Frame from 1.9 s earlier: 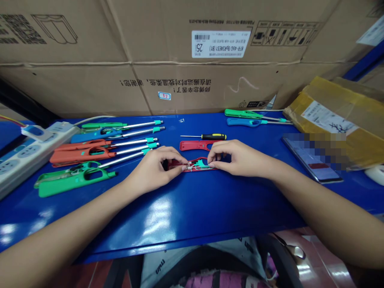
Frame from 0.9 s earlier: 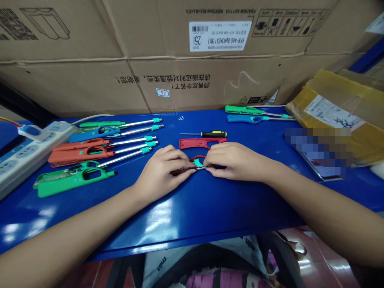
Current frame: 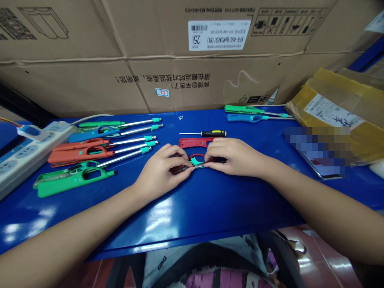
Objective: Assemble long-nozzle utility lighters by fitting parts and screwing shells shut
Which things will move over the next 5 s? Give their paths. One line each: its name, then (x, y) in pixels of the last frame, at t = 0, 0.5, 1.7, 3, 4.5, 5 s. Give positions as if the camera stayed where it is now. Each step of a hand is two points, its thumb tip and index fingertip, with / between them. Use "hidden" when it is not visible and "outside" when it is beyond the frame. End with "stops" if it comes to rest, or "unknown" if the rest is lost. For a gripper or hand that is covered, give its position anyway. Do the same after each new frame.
right hand: (207, 164)/(208, 165) (206, 163)/(205, 166) (209, 162)/(207, 163) (220, 163)/(209, 159) (220, 156)/(218, 163) (212, 157)/(210, 158)

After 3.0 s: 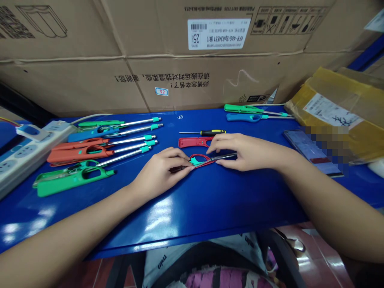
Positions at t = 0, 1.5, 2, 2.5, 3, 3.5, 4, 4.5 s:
left hand: (193, 168)/(194, 168) (193, 168)/(194, 169) (192, 166)/(194, 167) (194, 168)/(196, 166) (192, 171)/(196, 168) (180, 165)/(188, 159) stops
right hand: (219, 162)/(208, 158) (220, 155)/(217, 162) (211, 156)/(210, 158) (209, 160)/(214, 161) (208, 163)/(213, 162) (211, 163)/(217, 161) (215, 159)/(217, 162) (216, 162)/(220, 163)

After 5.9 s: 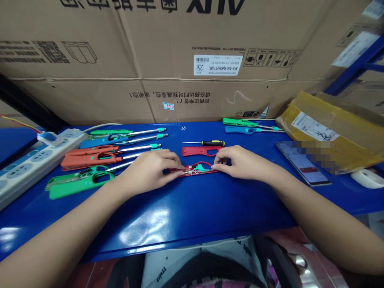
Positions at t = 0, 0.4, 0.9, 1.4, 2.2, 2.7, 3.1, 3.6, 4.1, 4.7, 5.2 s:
red lighter shell cover: (201, 151) (201, 151) (201, 151) (203, 149) (199, 160) (203, 168) (202, 169) stops
left hand: (183, 172)/(185, 171) (182, 172)/(183, 173) (179, 168)/(182, 163) (187, 179)/(190, 168) (186, 166)/(192, 155) (192, 179)/(195, 168) (192, 178)/(196, 168) (193, 179)/(196, 170) stops
right hand: (214, 167)/(217, 169) (214, 168)/(220, 170) (214, 156)/(218, 160) (217, 154)/(216, 157) (211, 153)/(213, 156) (215, 174)/(208, 163) (213, 174)/(208, 165) (213, 175)/(206, 166) (214, 176)/(210, 167) stops

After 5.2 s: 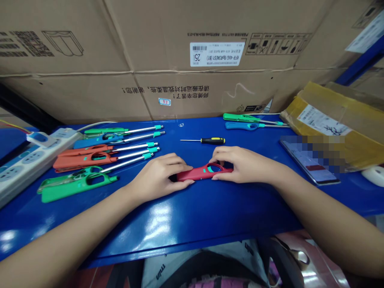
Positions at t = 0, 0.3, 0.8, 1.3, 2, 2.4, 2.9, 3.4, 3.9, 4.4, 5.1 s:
red long-nozzle lighter body: (202, 174) (202, 174) (203, 174) (203, 174) (202, 176) (201, 173) (198, 174) (199, 167) (198, 165) (196, 160) (197, 165)
red lighter shell cover: (202, 172) (202, 172) (202, 172) (202, 172) (202, 174) (200, 171) (197, 171) (199, 165) (198, 163) (196, 158) (197, 163)
left hand: (192, 181)/(195, 172) (191, 181)/(194, 171) (191, 181)/(193, 172) (193, 182)/(194, 172) (191, 184)/(192, 175) (186, 179)/(192, 172) (193, 181)/(196, 174) (187, 176)/(192, 167) (185, 172)/(192, 163) (183, 169)/(190, 160) (189, 157)/(194, 158)
right hand: (214, 178)/(210, 167) (214, 177)/(210, 167) (214, 178)/(211, 167) (215, 177)/(212, 168) (213, 179)/(212, 169) (212, 178)/(208, 167) (204, 173)/(198, 170) (210, 167)/(207, 163) (214, 166)/(211, 162) (214, 163)/(208, 155) (204, 172)/(193, 161)

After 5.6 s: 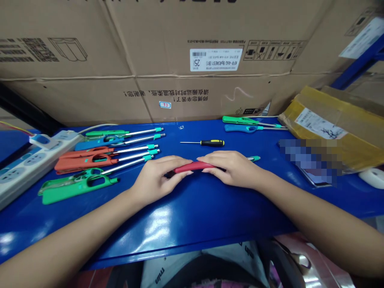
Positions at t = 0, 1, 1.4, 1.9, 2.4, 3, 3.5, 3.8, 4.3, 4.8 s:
red long-nozzle lighter body: (197, 166) (199, 174) (196, 167) (198, 174) (203, 174) (203, 173) (207, 168) (206, 167) (202, 169) (200, 162)
red lighter shell cover: (197, 165) (198, 172) (196, 166) (198, 173) (203, 173) (203, 171) (207, 166) (206, 165) (202, 167) (200, 160)
left hand: (189, 174)/(193, 164) (193, 178)/(195, 175) (191, 173)/(194, 162) (195, 176)/(196, 178) (196, 180)/(197, 171) (194, 179)/(194, 175) (193, 176)/(194, 165) (191, 173)/(193, 164) (187, 167)/(188, 166) (184, 165)/(185, 162)
right hand: (205, 170)/(197, 164) (202, 177)/(207, 177) (206, 168)/(205, 168) (200, 175)/(198, 175) (200, 181)/(200, 172) (201, 174)/(206, 173) (205, 175)/(201, 161) (207, 166)/(207, 166) (216, 163)/(215, 168) (221, 164)/(223, 163)

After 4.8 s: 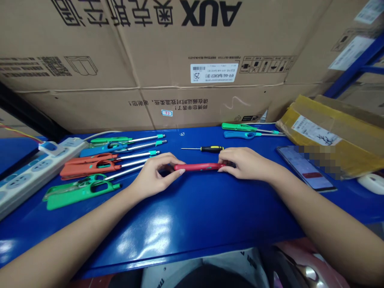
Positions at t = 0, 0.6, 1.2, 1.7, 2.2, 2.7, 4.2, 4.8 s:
red long-nozzle lighter body: (200, 168) (201, 170) (202, 173) (205, 177) (213, 188) (211, 185) stops
red lighter shell cover: (200, 166) (201, 169) (202, 172) (205, 176) (213, 187) (211, 184) stops
black and yellow screwdriver: (206, 149) (206, 149) (206, 148) (205, 142) (216, 135) (216, 150) (209, 149) (206, 150)
tiny metal screw: hidden hidden hidden (182, 136) (193, 163) (191, 177) (181, 158) (178, 155)
left hand: (185, 171)/(186, 168) (187, 176)/(189, 165) (191, 180)/(193, 170) (196, 186)/(198, 173) (202, 201)/(205, 183) (197, 182)/(196, 168) (176, 161)/(175, 153) (172, 159)/(172, 151)
right hand: (221, 170)/(223, 169) (224, 167)/(220, 164) (216, 151)/(213, 148) (213, 143)/(213, 143) (229, 110)/(230, 119) (229, 128)/(227, 136) (216, 144)/(226, 142) (211, 150)/(220, 144)

